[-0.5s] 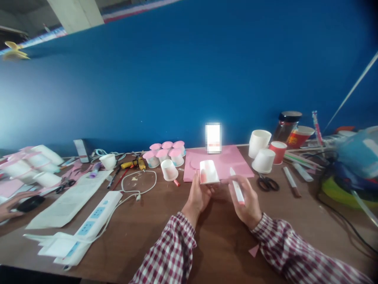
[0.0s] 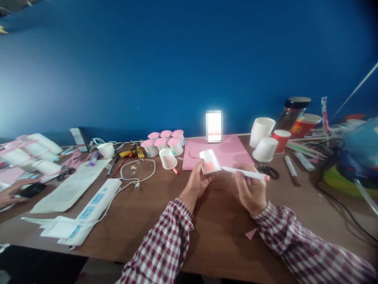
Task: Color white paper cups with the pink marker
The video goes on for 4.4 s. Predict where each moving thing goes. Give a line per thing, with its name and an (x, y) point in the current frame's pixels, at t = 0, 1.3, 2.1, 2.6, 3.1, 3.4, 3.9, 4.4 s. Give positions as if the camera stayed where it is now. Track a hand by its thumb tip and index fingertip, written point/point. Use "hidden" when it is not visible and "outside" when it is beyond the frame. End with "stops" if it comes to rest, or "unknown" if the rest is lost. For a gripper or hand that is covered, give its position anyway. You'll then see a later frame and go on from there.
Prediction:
pink marker with white barrel: (246, 174) (237, 176) (237, 176) (237, 177) (236, 176) (237, 176) (238, 176) (241, 174)
left hand: (202, 159)/(208, 159) (205, 159)/(215, 163) stops
right hand: (237, 171)/(233, 168) (230, 176)/(225, 176) (230, 176)/(225, 175) (230, 176)/(225, 175) (229, 176)/(225, 177) (229, 176)/(226, 177) (230, 175)/(226, 176) (233, 173)/(229, 175)

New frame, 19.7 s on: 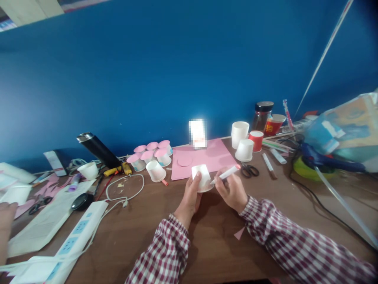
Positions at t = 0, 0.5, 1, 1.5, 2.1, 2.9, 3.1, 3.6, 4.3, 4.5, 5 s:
white paper cup: (202, 177) (201, 177) (201, 177) (201, 177) (200, 177) (200, 177) (200, 177) (201, 178) (194, 174) (193, 172) (199, 174)
left hand: (199, 172)/(205, 174) (197, 171)/(204, 172) (198, 171)/(204, 171) (197, 171)/(204, 173) (199, 171)/(203, 172) (196, 171)/(202, 173) (196, 171)/(202, 173) (197, 171)/(206, 175) (185, 166)/(195, 166) (186, 167)/(192, 166) (204, 176)/(196, 167)
right hand: (217, 177)/(217, 179) (215, 178)/(216, 179) (215, 179)/(216, 181) (216, 178)/(216, 180) (215, 179)/(216, 181) (215, 178)/(216, 180) (216, 177)/(217, 179) (216, 177)/(217, 178) (223, 171)/(217, 162) (222, 176)/(214, 161) (227, 172)/(217, 160)

